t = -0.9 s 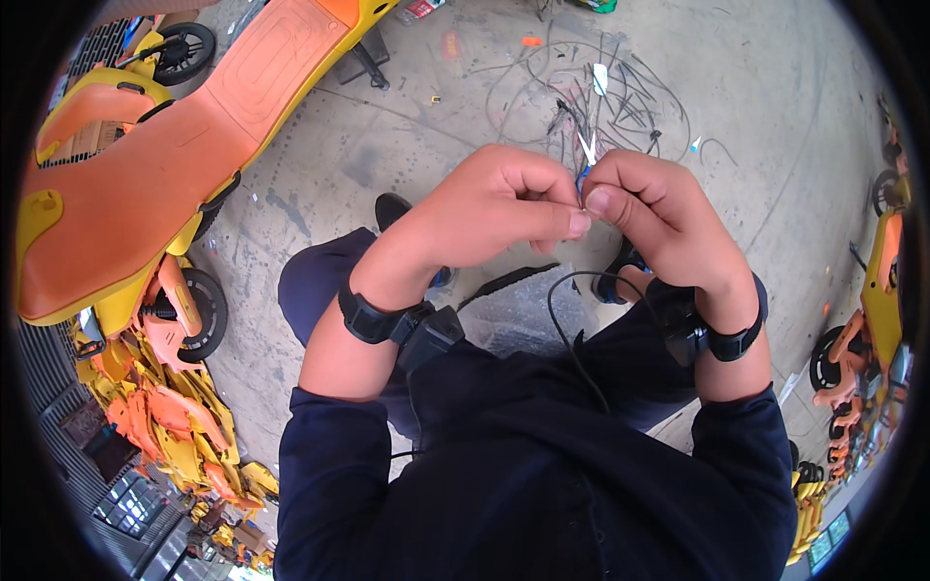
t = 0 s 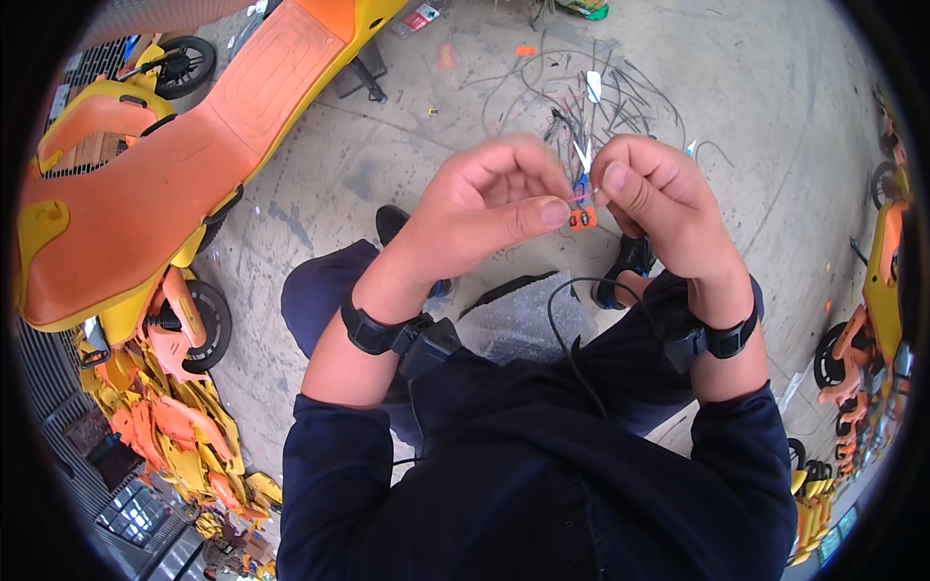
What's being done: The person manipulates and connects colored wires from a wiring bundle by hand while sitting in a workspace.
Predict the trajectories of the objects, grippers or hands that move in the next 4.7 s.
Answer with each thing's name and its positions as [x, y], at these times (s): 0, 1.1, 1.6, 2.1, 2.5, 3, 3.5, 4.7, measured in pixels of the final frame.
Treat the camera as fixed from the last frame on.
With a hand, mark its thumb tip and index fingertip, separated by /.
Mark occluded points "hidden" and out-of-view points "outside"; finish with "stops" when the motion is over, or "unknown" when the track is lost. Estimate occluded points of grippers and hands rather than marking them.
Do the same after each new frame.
short thin red wire with bare end: [586, 196] [555, 205] [548, 186] [555, 196] [560, 190] [574, 167] [634, 128] [622, 140]
left hand: [556, 218]/[563, 191] [528, 152]/[526, 152] [565, 204]/[530, 195] [541, 176]/[537, 213] [522, 161]/[550, 225] [495, 134]/[527, 215] [513, 125]/[548, 160] [539, 173]/[536, 177]
right hand: [598, 176]/[591, 206] [577, 208]/[567, 211] [565, 180]/[554, 186] [564, 188]/[548, 211] [582, 177]/[562, 208] [607, 158]/[578, 188] [667, 132]/[637, 155] [611, 145]/[616, 127]

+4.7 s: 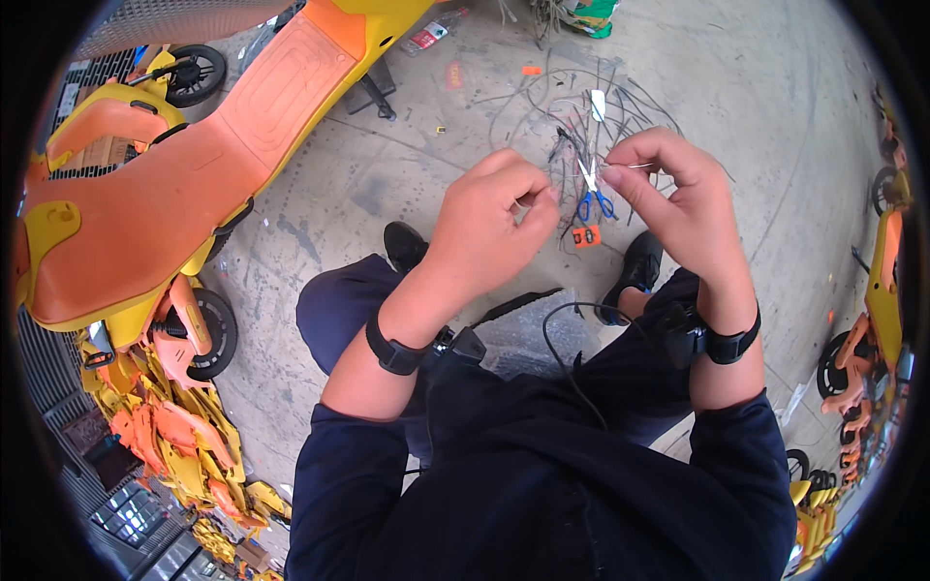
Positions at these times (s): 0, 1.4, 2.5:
short thin red wire with bare end: [625, 164] [579, 169] [607, 174]
short thin stripped wire piece: [523, 206] [554, 207] [572, 200]
left hand: [546, 196]/[543, 200] [555, 216]/[550, 216] [585, 218]/[589, 239]
right hand: [615, 169]/[619, 152] [577, 172]/[576, 186] [586, 189]/[580, 194]

